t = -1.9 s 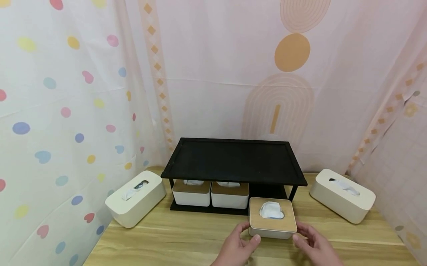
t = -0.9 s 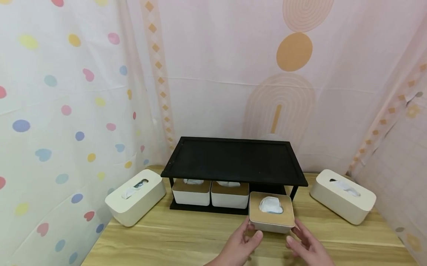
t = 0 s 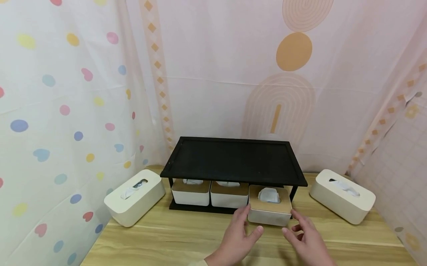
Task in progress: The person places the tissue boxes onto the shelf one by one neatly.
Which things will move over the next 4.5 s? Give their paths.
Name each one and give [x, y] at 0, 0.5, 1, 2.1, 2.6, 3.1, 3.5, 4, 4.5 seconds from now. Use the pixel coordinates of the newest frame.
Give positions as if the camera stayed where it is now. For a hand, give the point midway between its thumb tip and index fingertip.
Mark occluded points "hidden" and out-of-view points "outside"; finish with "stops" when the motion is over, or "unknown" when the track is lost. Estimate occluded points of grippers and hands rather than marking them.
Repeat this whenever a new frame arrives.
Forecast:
white tissue box with wooden lid: [270, 205] [269, 204] [270, 201] [269, 196] stops
left hand: [247, 213] [249, 217] [250, 214] [248, 205] [249, 206] [250, 206] [250, 206] [248, 208] [220, 219]
right hand: [274, 218] [274, 216] [274, 214] [268, 199] [268, 199] [268, 200] [270, 200] [272, 204] [309, 201]

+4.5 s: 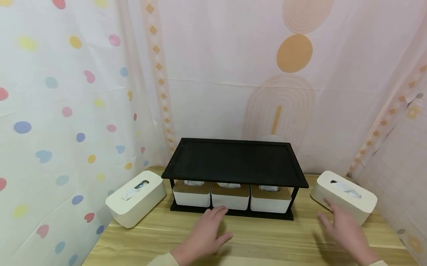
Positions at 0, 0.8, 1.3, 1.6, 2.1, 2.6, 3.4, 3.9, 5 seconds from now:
cream tissue box: [344, 197] [343, 197] [344, 200] [344, 206] [342, 223] [310, 235] [247, 230] [245, 228] [241, 224]
left hand: [221, 220] [220, 235] [220, 236] [220, 237] [225, 238] [232, 246] [211, 229] [207, 224] [202, 221]
right hand: [310, 203] [340, 200] [342, 203] [344, 212] [349, 232] [317, 236] [266, 227] [265, 224] [262, 221]

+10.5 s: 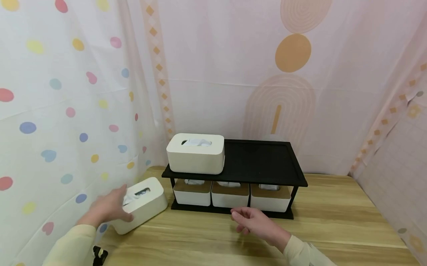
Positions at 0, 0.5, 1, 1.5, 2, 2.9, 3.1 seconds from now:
cream tissue box: [137, 205] [149, 225] [206, 234] [220, 234] [221, 234] [243, 211] [251, 195]
left hand: [122, 200] [130, 220] [184, 225] [184, 226] [183, 229] [200, 206] [207, 191]
right hand: [222, 212] [217, 220] [232, 233] [245, 235] [241, 233] [267, 210] [275, 198]

